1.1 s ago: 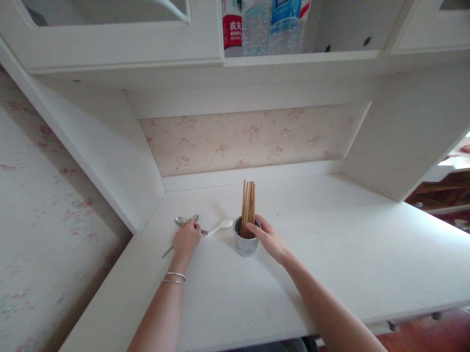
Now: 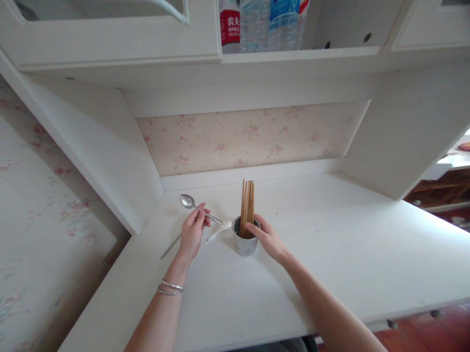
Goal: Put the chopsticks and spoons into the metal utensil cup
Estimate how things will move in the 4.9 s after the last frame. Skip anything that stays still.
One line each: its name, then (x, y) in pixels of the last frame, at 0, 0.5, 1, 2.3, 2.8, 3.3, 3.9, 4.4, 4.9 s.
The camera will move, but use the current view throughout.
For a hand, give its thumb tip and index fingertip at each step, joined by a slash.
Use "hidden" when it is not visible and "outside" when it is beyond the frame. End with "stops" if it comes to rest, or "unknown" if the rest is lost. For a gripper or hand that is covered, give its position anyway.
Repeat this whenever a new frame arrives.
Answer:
large-bowled metal spoon: (201, 209) (205, 209) (234, 221) (225, 217) stops
long thin metal spoon: (177, 240) (177, 240) (177, 240) hidden (174, 238) (208, 217) (260, 204) (250, 211) (249, 211)
left hand: (205, 211)/(206, 205) (208, 212)/(206, 208) (232, 223)/(232, 219) (254, 245)/(241, 222) (252, 245)/(242, 223) (249, 242)/(242, 224) (254, 245)/(242, 223) stops

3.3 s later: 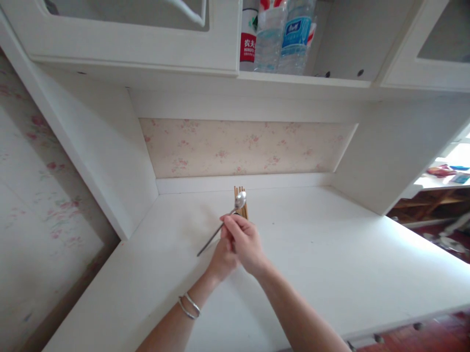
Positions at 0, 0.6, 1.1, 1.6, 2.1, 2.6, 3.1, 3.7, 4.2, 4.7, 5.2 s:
metal utensil cup: (245, 242) (245, 242) (245, 242) (244, 243) (245, 246) (245, 247) (244, 247) (235, 247) (236, 248) (237, 244) (267, 216)
long thin metal spoon: (222, 224) (268, 213) (256, 220) stops
white ceramic soup spoon: (218, 237) (218, 237) (218, 237) (218, 237) (218, 237) (219, 235) (211, 218) (221, 221) (235, 234) (239, 237) (239, 237)
left hand: (249, 251)/(242, 233) (254, 254)/(242, 231) (253, 254)/(243, 232) (253, 254)/(243, 231) (222, 232)/(220, 224) (220, 239)/(218, 234) (211, 223)/(212, 224) (223, 221)/(222, 219) (233, 230)/(227, 230) (226, 227)/(225, 232) (235, 237)/(235, 240)
right hand: (228, 217)/(219, 222) (267, 212)/(260, 214) (255, 220)/(249, 219) (253, 221)/(245, 226) (255, 220)/(243, 223) (256, 220)/(243, 220) (255, 221)/(243, 223) (246, 225)/(238, 232) (245, 226)/(237, 232) (230, 253)/(238, 222) (259, 218)/(271, 206)

